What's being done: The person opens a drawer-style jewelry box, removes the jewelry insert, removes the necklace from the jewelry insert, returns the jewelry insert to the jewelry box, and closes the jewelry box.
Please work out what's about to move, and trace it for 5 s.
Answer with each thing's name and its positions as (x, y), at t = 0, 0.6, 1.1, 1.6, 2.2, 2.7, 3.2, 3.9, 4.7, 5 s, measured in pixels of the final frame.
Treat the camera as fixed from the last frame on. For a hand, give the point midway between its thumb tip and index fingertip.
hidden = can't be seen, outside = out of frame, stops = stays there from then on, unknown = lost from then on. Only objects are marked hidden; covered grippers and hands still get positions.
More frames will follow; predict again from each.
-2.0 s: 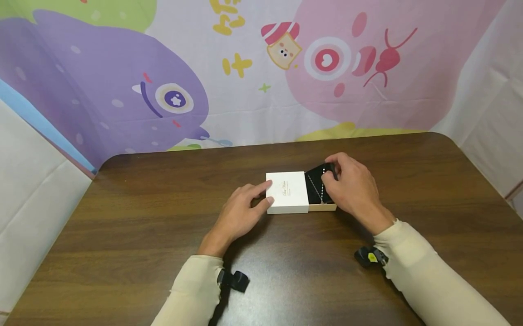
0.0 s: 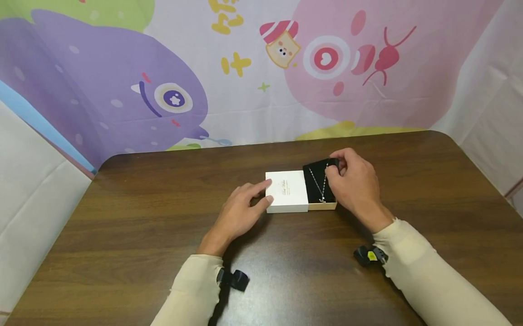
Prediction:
black velvet jewelry insert: (320, 181) (320, 181) (322, 179) (322, 178) (317, 175) (311, 174) stops
silver pendant necklace: (320, 186) (321, 185) (323, 184) (322, 182) (316, 180) (310, 178) stops

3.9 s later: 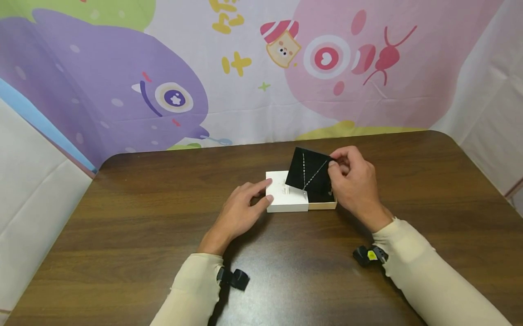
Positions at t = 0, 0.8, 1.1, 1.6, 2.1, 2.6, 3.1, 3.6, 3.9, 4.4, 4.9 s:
black velvet jewelry insert: (309, 171) (309, 171) (308, 172) (306, 172) (305, 172) (303, 174) (302, 176) (304, 178) (304, 182) (310, 183) (310, 188)
silver pendant necklace: (308, 176) (308, 176) (307, 176) (306, 177) (304, 177) (302, 179) (301, 180) (303, 183) (303, 187) (310, 188) (310, 192)

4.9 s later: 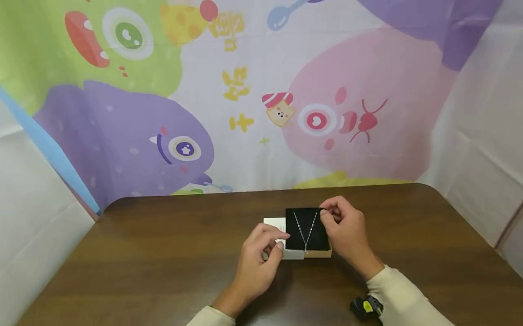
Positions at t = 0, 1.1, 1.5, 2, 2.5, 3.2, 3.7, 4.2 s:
black velvet jewelry insert: (306, 228) (307, 231) (307, 232) (303, 235) (302, 237) (297, 235) stops
silver pendant necklace: (306, 233) (307, 235) (306, 238) (303, 241) (303, 241) (298, 240) stops
left hand: (281, 238) (301, 251) (303, 252) (300, 250) (301, 252) (299, 251) (299, 250) (294, 245)
right hand: (317, 208) (316, 208) (314, 209) (310, 211) (307, 212) (301, 217) stops

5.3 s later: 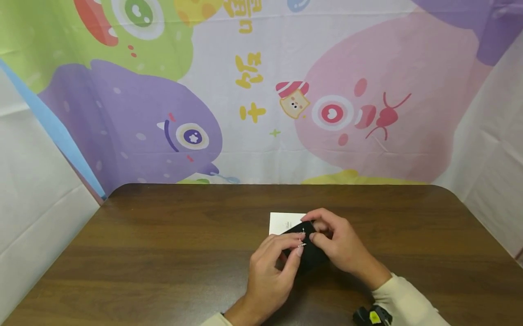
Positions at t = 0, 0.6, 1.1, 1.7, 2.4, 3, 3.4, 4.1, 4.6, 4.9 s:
black velvet jewelry insert: (306, 248) (304, 250) (303, 253) (303, 258) (303, 260) (302, 260) (302, 258) (302, 258) (300, 265) (300, 267)
silver pendant necklace: (302, 240) (295, 234) (293, 231) (288, 235) (287, 235) (283, 233) stops
left hand: (297, 242) (289, 236) (285, 233) (281, 231) (279, 229) (273, 224) (269, 223) stops
right hand: (302, 225) (301, 227) (301, 229) (298, 233) (298, 235) (299, 233) (300, 231) (299, 231) (297, 237) (296, 239)

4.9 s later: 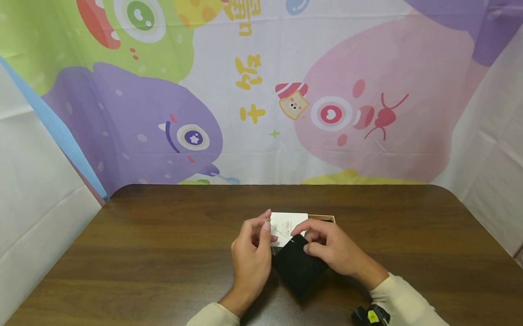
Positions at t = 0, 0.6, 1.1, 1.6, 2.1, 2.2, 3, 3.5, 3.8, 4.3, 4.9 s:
black velvet jewelry insert: (300, 266) (301, 277) (302, 282) (303, 282) (304, 283) (304, 284) (304, 282) stops
silver pendant necklace: (279, 231) (280, 237) (280, 239) (279, 239) (278, 239) (278, 239) (276, 237) (273, 239) (271, 241) stops

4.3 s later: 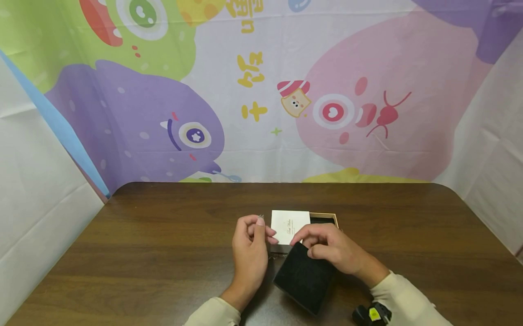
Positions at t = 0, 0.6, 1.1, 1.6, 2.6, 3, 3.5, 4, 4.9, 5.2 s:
black velvet jewelry insert: (306, 277) (305, 276) (304, 276) (304, 274) (305, 261) (308, 247) (310, 240) (311, 231) (323, 218) (329, 215)
silver pendant necklace: (270, 242) (272, 242) (275, 244) (276, 244) (274, 243) (276, 253) (277, 255) (280, 256) (286, 255) (286, 256)
left hand: (260, 217) (265, 218) (269, 220) (271, 222) (270, 222) (272, 223) stops
right hand: (297, 244) (297, 244) (296, 244) (296, 241) (301, 228) (308, 218) (312, 214) (316, 208) (332, 201) (337, 199)

